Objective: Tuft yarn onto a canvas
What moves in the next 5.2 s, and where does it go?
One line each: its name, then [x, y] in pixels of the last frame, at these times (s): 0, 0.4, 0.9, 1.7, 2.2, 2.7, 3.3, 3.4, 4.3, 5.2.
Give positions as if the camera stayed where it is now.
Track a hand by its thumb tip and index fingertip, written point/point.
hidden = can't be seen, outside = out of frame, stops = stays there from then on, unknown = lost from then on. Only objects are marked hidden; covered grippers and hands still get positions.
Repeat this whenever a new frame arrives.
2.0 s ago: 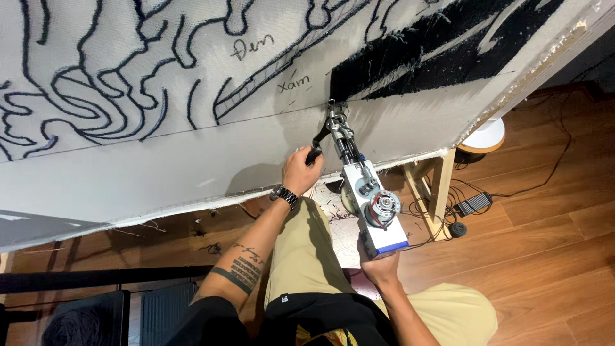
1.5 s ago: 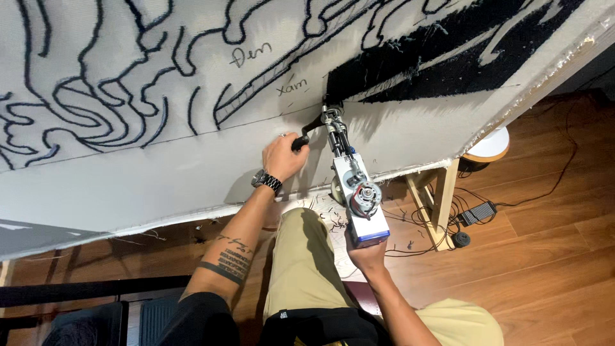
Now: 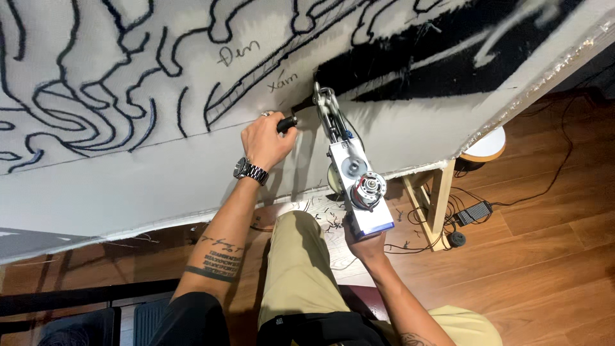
white and blue tufting gun: [351, 165] [356, 157] [362, 155] [408, 196] [405, 205] [408, 206] [409, 203] [407, 204] [370, 209] [367, 206]
left hand: [291, 131]/[282, 135] [290, 124]/[281, 129] [297, 125]/[288, 129] [332, 99]/[333, 91] [328, 158]/[326, 158] [370, 182]/[369, 197] [387, 207]/[380, 215] [385, 210]/[379, 216] [322, 178]/[317, 190] [318, 174]/[310, 190]
right hand: [347, 219]/[352, 214] [347, 211]/[354, 207] [353, 210]/[362, 210] [402, 259]/[402, 249] [399, 270]/[398, 263] [399, 272]/[398, 269] [401, 270]/[400, 266] [400, 269]/[400, 260] [366, 268]/[378, 246] [363, 264]/[368, 250]

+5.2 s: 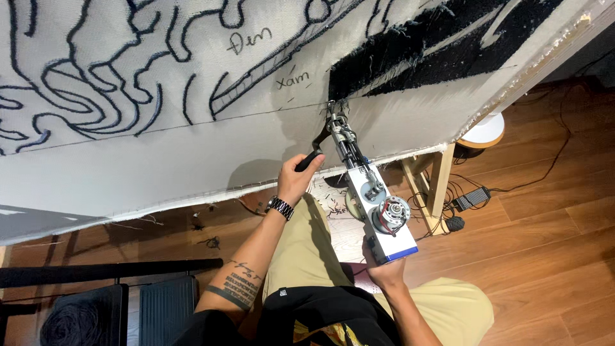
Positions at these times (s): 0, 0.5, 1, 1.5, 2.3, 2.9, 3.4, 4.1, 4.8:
white and blue tufting gun: [369, 187] [367, 187] [362, 179] [352, 160] [351, 154] [353, 146] [356, 140] [363, 135] [381, 188]
left hand: [321, 156]/[313, 172] [320, 155]/[311, 171] [318, 149]/[309, 162] [308, 125]/[291, 133] [303, 115]/[283, 120] [303, 106]/[282, 108] [303, 96]/[281, 100] [306, 93]/[284, 99] [337, 151]/[335, 145]
right hand: [364, 244]/[369, 230] [363, 243]/[367, 230] [357, 236]/[362, 227] [346, 212]/[350, 206] [344, 205]/[348, 200] [346, 198]/[351, 194] [349, 194]/[355, 192] [356, 190]/[360, 186] [376, 238]/[384, 229]

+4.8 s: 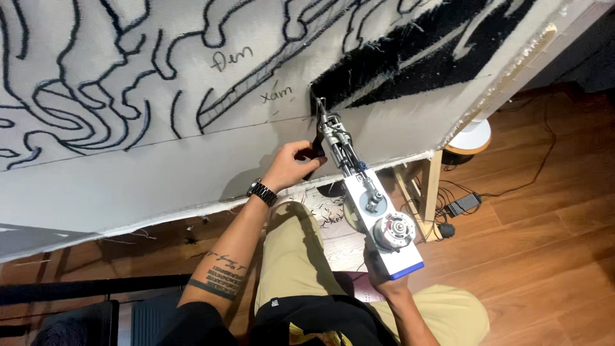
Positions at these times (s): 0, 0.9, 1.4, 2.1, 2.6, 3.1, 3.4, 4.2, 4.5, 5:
white and blue tufting gun: [367, 195] [353, 201] [352, 199] [352, 195] [350, 184] [370, 182] [373, 182] [370, 182] [358, 184] [350, 184]
left hand: [324, 161]/[321, 155] [305, 167]/[296, 171] [305, 165]/[296, 168] [304, 161]/[296, 166] [312, 168]/[308, 164] [354, 185]/[355, 176] [358, 187]/[358, 183] [368, 190]/[364, 191] [338, 178]/[326, 184] [310, 156]/[300, 166]
right hand: [365, 244]/[373, 235] [352, 253]/[358, 237] [351, 252]/[355, 236] [349, 251]/[354, 234] [344, 238]/[350, 233] [362, 238]/[367, 242] [363, 240]/[365, 249] [370, 238]/[368, 248] [352, 239]/[360, 228] [347, 236]/[351, 233]

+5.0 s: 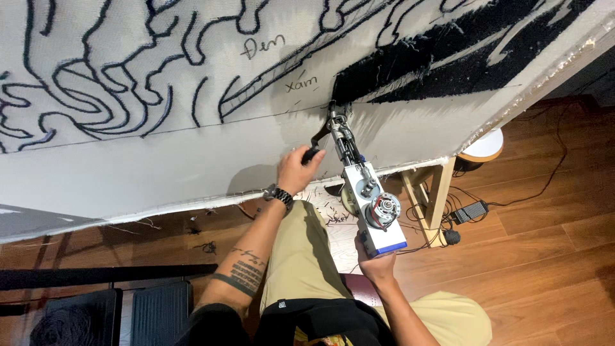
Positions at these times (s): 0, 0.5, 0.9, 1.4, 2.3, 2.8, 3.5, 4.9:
white and blue tufting gun: [363, 184] [358, 171] [354, 170] [355, 169] [357, 158] [360, 152] [363, 143] [413, 189]
left hand: [324, 153]/[312, 162] [313, 133]/[294, 141] [310, 130]/[292, 133] [310, 130]/[291, 136] [312, 118]/[292, 126] [312, 111]/[291, 120] [314, 102]/[292, 110] [341, 100]/[334, 91]
right hand: [358, 236]/[362, 234] [349, 220]/[356, 217] [347, 219]/[353, 213] [348, 221]/[351, 220] [348, 215]/[351, 212] [351, 209]/[355, 206] [350, 201]/[360, 195] [398, 254]/[398, 263]

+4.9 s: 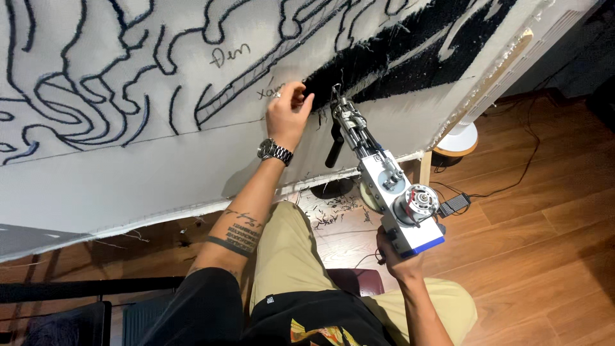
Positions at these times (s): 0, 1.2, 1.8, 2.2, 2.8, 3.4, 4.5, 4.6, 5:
white and blue tufting gun: [384, 177] [387, 186] [378, 188] [352, 191] [349, 189] [347, 186] [332, 167] [331, 165] [329, 161]
left hand: [312, 98]/[305, 91] [372, 196]/[363, 201] [356, 195]/[350, 178] [302, 172]/[304, 173] [300, 168]/[298, 173] [299, 167]/[298, 170] [278, 136]/[262, 135] [277, 134]/[261, 133] [277, 129]/[260, 129]
right hand: [375, 238]/[376, 247] [383, 243]/[384, 239] [379, 245]/[379, 237] [350, 244]/[356, 234] [347, 240]/[348, 232] [346, 238]/[348, 228] [328, 213]/[331, 206] stops

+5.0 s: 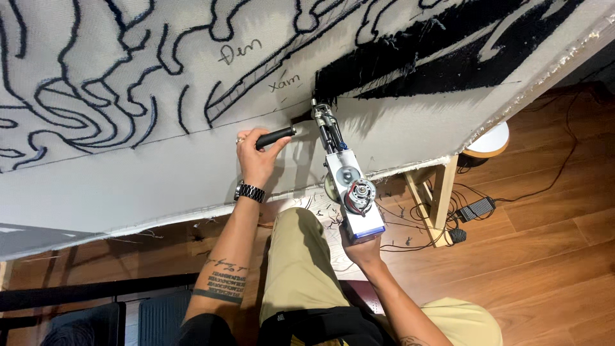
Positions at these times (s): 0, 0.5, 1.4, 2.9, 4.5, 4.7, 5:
white and blue tufting gun: [346, 173] [348, 166] [354, 153] [410, 205] [416, 200] stops
left hand: [290, 137]/[272, 137] [289, 131]/[270, 130] [290, 118]/[270, 119] [339, 119]/[339, 109] [396, 210]/[393, 206] [388, 195]/[397, 193] [397, 205]/[402, 210]
right hand: [339, 225]/[344, 216] [340, 221]/[344, 216] [350, 210]/[354, 208] [404, 272]/[406, 266] [410, 273]/[404, 252] stops

